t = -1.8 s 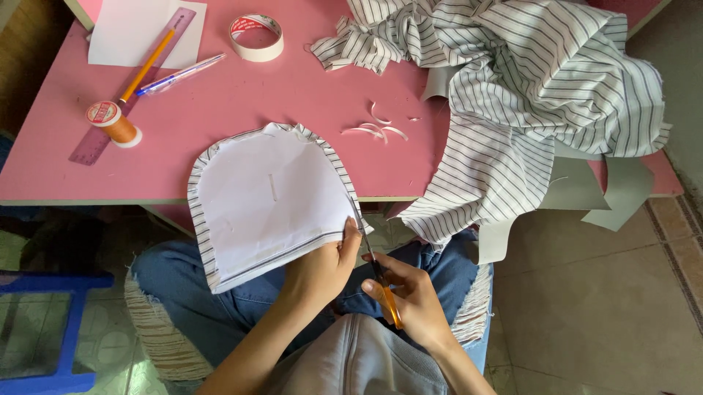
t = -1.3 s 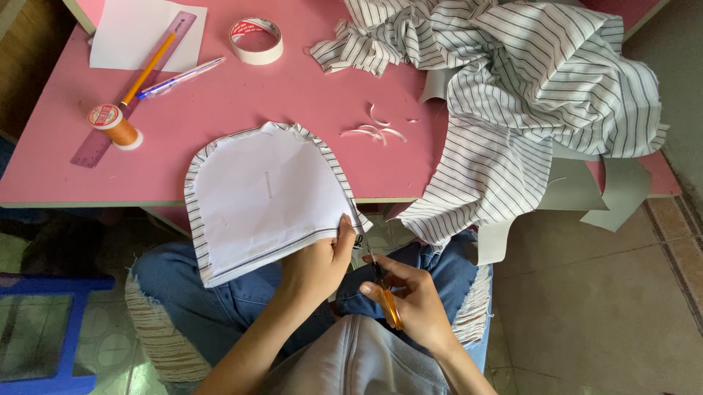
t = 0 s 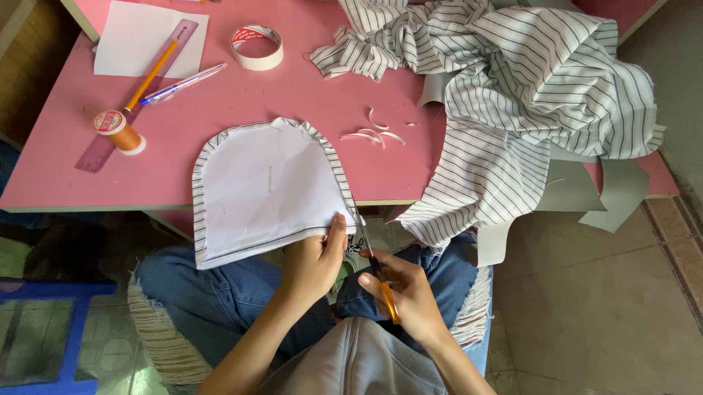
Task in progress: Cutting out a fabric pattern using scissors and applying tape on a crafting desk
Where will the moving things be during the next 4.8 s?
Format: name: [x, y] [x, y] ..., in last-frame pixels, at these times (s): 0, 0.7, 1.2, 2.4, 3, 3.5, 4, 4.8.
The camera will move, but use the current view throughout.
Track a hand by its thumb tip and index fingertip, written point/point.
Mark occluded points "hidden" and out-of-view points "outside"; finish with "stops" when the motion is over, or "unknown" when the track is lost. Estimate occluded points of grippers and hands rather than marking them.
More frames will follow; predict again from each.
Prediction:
orange-handled scissors: [378, 272] [370, 203] [341, 207] [319, 160] [371, 139] [325, 256] [327, 256] [351, 226]
white pattern piece with striped fabric edge: [270, 192] [290, 167] [278, 153] [263, 154] [269, 158] stops
small piece of white tape: hidden hidden hidden hidden [328, 242] [296, 203] [303, 206] [317, 198]
left hand: [341, 216]/[341, 252] [348, 216]/[337, 234] [333, 209]/[327, 227] [330, 191]/[332, 212] [318, 246]/[328, 240] [284, 208]/[288, 204] [291, 211]/[295, 205] [313, 196]/[294, 150]
right hand: [360, 277]/[356, 256] [375, 213]/[345, 192] [372, 203]/[336, 202] [348, 172]/[327, 165] [342, 156]/[353, 146] [300, 277]/[294, 256] [302, 279]/[297, 261] [341, 246]/[352, 215]

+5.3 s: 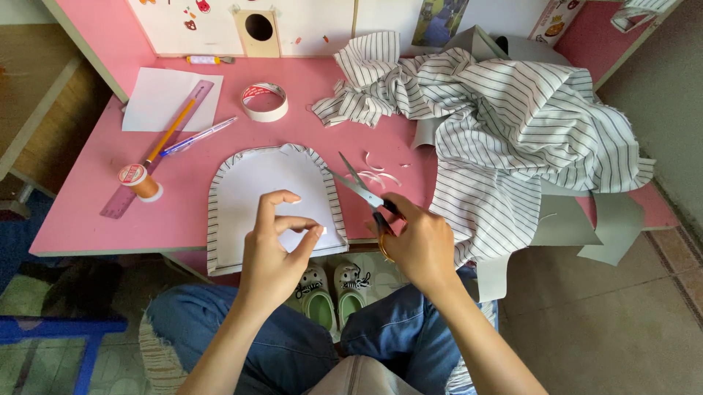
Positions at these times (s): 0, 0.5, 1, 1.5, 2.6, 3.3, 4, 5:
orange-handled scissors: [376, 202] [340, 211] [341, 211] [341, 211] [375, 200] [330, 254] [295, 303] [275, 308]
white pattern piece with striped fabric edge: [275, 197] [275, 197] [275, 197] [275, 197] [260, 182] [277, 188] [281, 190] [275, 201]
small piece of white tape: [322, 230] [331, 240] [333, 242] [335, 245] [298, 171] [240, 219] [234, 252] hidden
left hand: [317, 233]/[298, 203] [332, 242]/[313, 223] [335, 246]/[317, 229] [335, 246]/[322, 245] [317, 193]/[299, 173] [272, 249]/[248, 218] [269, 261]/[240, 253] [261, 278]/[229, 285]
right hand: [376, 225]/[384, 202] [350, 240]/[345, 217] [346, 239]/[344, 219] [344, 237]/[345, 218] [357, 216]/[364, 201] [312, 265]/[316, 256] [279, 309]/[285, 327] [260, 321]/[283, 336]

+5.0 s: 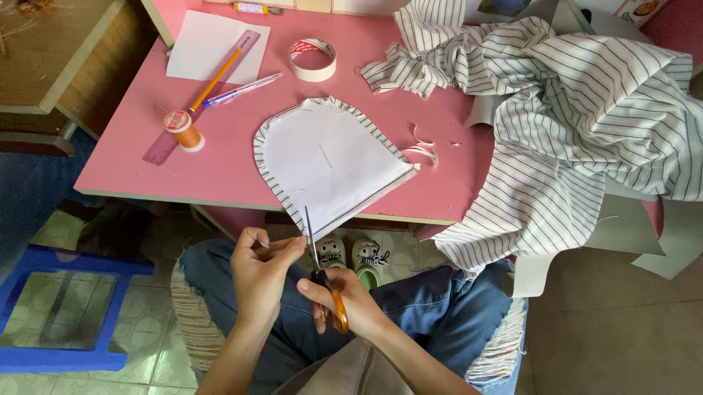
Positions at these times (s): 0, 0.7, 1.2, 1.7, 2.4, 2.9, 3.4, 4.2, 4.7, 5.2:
orange-handled scissors: [320, 274] [317, 275] [317, 272] [319, 274] [478, 155] [463, 132] [471, 137] stops
white pattern piece with striped fabric edge: [326, 163] [326, 163] [326, 162] [326, 163] [334, 138] stops
left hand: [300, 242]/[268, 245] [296, 240]/[263, 242] [293, 241]/[263, 243] [293, 240]/[263, 241] [305, 218]/[330, 182] [312, 207]/[358, 168] [320, 190]/[331, 182] [328, 190]/[324, 202] [324, 190]/[321, 202] [322, 193]/[312, 208]
right hand: [298, 284]/[319, 302] [295, 286]/[321, 305] [297, 277]/[320, 299] [302, 283]/[315, 296] [474, 179]/[492, 160] [472, 162]/[476, 138] [324, 237]/[328, 209] [312, 238]/[320, 200] [313, 239]/[323, 202] [320, 238]/[325, 205]

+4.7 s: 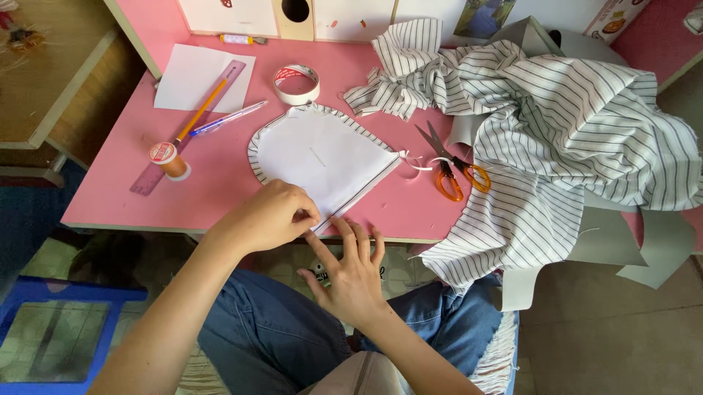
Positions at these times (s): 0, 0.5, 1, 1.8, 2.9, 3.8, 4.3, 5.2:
left hand: [308, 219]/[306, 231] [307, 221]/[298, 236] [315, 221]/[316, 223] [316, 220]/[303, 236] [307, 222]/[306, 229] [305, 218]/[296, 230] [315, 224]/[300, 231] [278, 197]/[279, 199]
right hand: [299, 268]/[307, 231] [306, 266]/[309, 234] [312, 264]/[310, 235] [321, 255]/[328, 222] [334, 243]/[333, 225] [339, 243]/[333, 223] [339, 246]/[334, 224] [317, 264]/[317, 231]

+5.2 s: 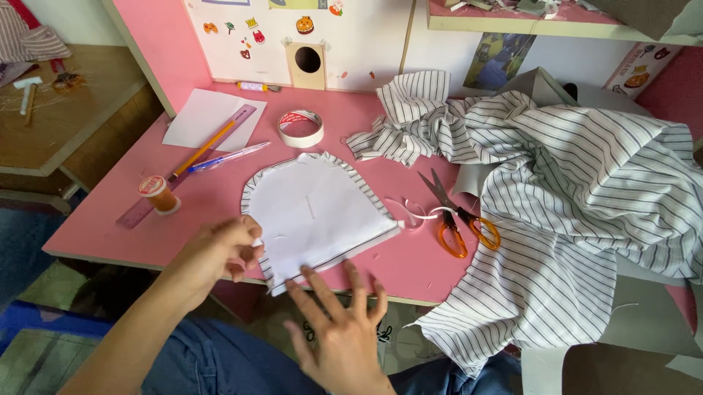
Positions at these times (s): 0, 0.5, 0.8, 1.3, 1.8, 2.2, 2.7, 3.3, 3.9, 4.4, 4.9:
left hand: [252, 238]/[254, 241] [309, 221]/[303, 214] [381, 247]/[366, 262] [351, 244]/[363, 256] [354, 235]/[359, 248] [372, 250]/[372, 240] [369, 247]/[367, 240] [365, 244]/[366, 239] [368, 247]/[367, 241] [370, 246]/[370, 240] [340, 237]/[344, 255]
right hand: [285, 320]/[288, 280] [367, 285]/[382, 242] [374, 287]/[391, 245] [375, 289]/[385, 250] [378, 288]/[385, 259] [378, 289]/[381, 258] [374, 287]/[375, 249] [370, 285]/[367, 244] [380, 286]/[371, 263] [384, 282]/[378, 250] [386, 284]/[386, 254]

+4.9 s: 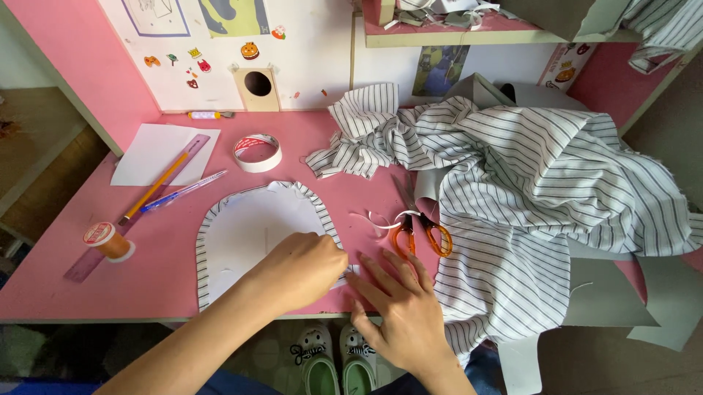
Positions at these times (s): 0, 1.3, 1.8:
curled white tape backing strips: [380, 222] [406, 213] [388, 205]
left hand: [305, 262]/[310, 280] [408, 208]/[381, 203] [360, 217]/[364, 228]

